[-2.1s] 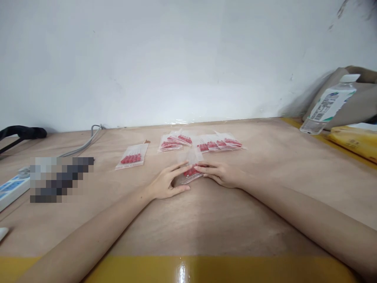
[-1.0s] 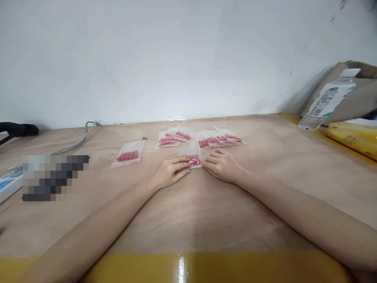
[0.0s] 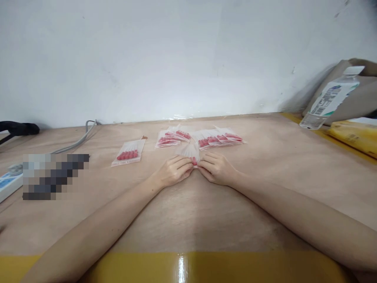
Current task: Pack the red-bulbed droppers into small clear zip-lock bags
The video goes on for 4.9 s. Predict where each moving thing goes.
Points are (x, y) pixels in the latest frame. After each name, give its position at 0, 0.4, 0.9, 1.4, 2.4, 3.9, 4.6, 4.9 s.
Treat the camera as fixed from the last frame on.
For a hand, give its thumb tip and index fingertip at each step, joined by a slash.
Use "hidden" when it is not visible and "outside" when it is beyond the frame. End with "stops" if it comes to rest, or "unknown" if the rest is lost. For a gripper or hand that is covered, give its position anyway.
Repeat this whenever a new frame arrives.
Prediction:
clear zip-lock bag of red droppers: (190, 154) (191, 154) (191, 156) (189, 157) hidden (130, 148) stops
clear zip-lock bag of red droppers: (230, 135) (230, 135) (230, 135) (230, 135) (229, 135) (195, 157) (198, 155) (199, 154)
left hand: (193, 169)/(194, 168) (193, 169)/(195, 168) (189, 167)/(190, 167) (175, 165)/(172, 167) unknown
right hand: (199, 167)/(197, 168) (197, 166)/(197, 169) (198, 166)/(199, 168) (199, 165)/(202, 168) (231, 144)/(223, 133) (207, 149)/(204, 148) (213, 163)/(209, 166) (213, 162)/(212, 165)

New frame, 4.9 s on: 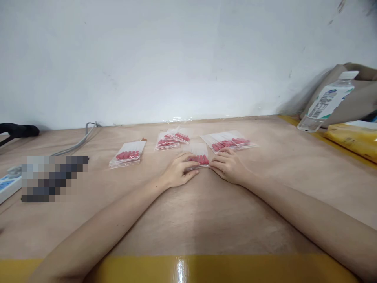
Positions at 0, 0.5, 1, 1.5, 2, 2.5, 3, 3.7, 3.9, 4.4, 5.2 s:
clear zip-lock bag of red droppers: (197, 156) (198, 154) (200, 156) (196, 157) (173, 145) (134, 148) stops
clear zip-lock bag of red droppers: (241, 141) (241, 141) (241, 141) (241, 141) (239, 141) (238, 141) (199, 156) (198, 156) (198, 157) (198, 153) (197, 158)
left hand: (198, 171)/(201, 165) (206, 166)/(206, 168) (192, 168)/(193, 168) (183, 167)/(183, 167) (165, 147)/(165, 150) (127, 158)/(125, 155) (188, 171)/(191, 153) (198, 174)/(203, 169) (201, 171)/(204, 172) (206, 169)/(207, 170) (183, 168)/(183, 168)
right hand: (211, 164)/(210, 168) (209, 166)/(208, 168) (213, 165)/(213, 169) (210, 167)/(212, 170) (234, 148)/(228, 136) (243, 146)/(238, 143) (203, 164)/(196, 162) (211, 166)/(209, 169) (211, 167)/(210, 170) (208, 168)/(208, 170) (212, 168)/(212, 170)

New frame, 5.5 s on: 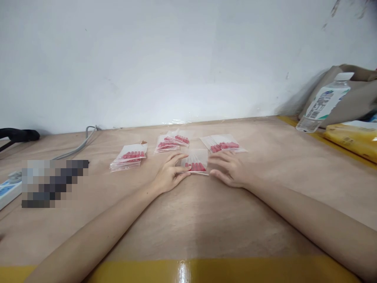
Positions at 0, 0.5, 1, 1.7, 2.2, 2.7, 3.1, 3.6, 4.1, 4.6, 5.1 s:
clear zip-lock bag of red droppers: (197, 163) (150, 133) (144, 149) (144, 150) (144, 150) (144, 150) (144, 150) (144, 150) (144, 150) hidden hidden
clear zip-lock bag of red droppers: (229, 143) (226, 143) (242, 138) (199, 159) (201, 158) (201, 156) (200, 154) (199, 158) (197, 160) (171, 143) (148, 148)
left hand: (189, 173)/(192, 167) (148, 138)/(145, 139) (147, 150)/(147, 146) (189, 170)/(195, 167) (193, 172)/(196, 171) (203, 169)/(206, 169) (210, 167)/(209, 170) (190, 169)/(190, 170) (190, 173)/(191, 159) (169, 145)/(163, 145) (141, 154)/(140, 153)
right hand: (212, 170)/(209, 163) (231, 152)/(223, 145) (244, 138)/(237, 132) (215, 167)/(208, 167) (213, 166)/(213, 169) (213, 165)/(215, 168) (212, 167)/(212, 168) (213, 166)/(214, 167) (212, 172)/(210, 158) (221, 160)/(212, 153) (221, 160)/(211, 156)

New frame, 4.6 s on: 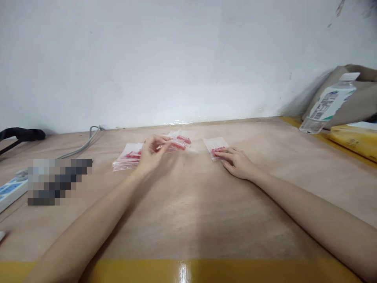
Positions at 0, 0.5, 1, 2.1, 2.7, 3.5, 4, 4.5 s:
clear zip-lock bag of red droppers: (173, 143) (150, 148) (148, 148) (148, 148) (148, 148) (148, 148) (148, 148) hidden
clear zip-lock bag of red droppers: (217, 148) (217, 149) (203, 159) (202, 156) (202, 155) (200, 158) (199, 160) (145, 133)
left hand: (171, 144)/(165, 145) (143, 154)/(142, 153) (198, 175)/(203, 164) (201, 171)/(203, 163) (210, 167)/(210, 169) (188, 168)/(187, 169) (188, 168)/(192, 167) (139, 137)/(139, 136)
right hand: (223, 160)/(214, 153) (223, 161)/(213, 156) (213, 174)/(205, 162) (216, 164)/(214, 167) (212, 167)/(214, 168) (214, 165)/(215, 168) (213, 158)/(208, 160) (172, 155)/(168, 140)

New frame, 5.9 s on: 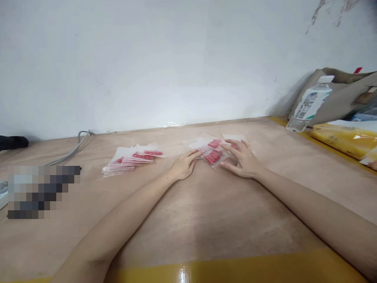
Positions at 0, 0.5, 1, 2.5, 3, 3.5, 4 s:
clear zip-lock bag of red droppers: (211, 144) (225, 140) stops
clear zip-lock bag of red droppers: (199, 148) (201, 151) (190, 160) (197, 157) (196, 159) (187, 154) (150, 149)
clear zip-lock bag of red droppers: (213, 156) (220, 148) (222, 150) (222, 150) (222, 150) (219, 150) (203, 158)
left hand: (195, 159)/(203, 153) (202, 166)/(205, 159) (187, 174)/(189, 164) (198, 164)/(197, 166) (184, 167)/(181, 170) (176, 155)/(175, 157) (140, 146)/(137, 151)
right hand: (222, 163)/(219, 145) (216, 154)/(216, 147) (206, 170)/(204, 169) (210, 164)/(211, 167) (212, 165)/(212, 168) (217, 161)/(220, 156) (198, 176)/(197, 162)

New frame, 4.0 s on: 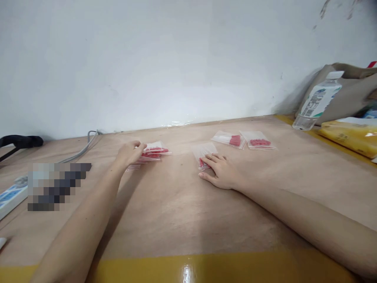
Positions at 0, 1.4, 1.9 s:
left hand: (145, 144)/(142, 149) (197, 164)/(197, 162) (204, 162)/(206, 160)
right hand: (201, 174)/(201, 160) (213, 162)/(212, 163) (212, 162)/(212, 165)

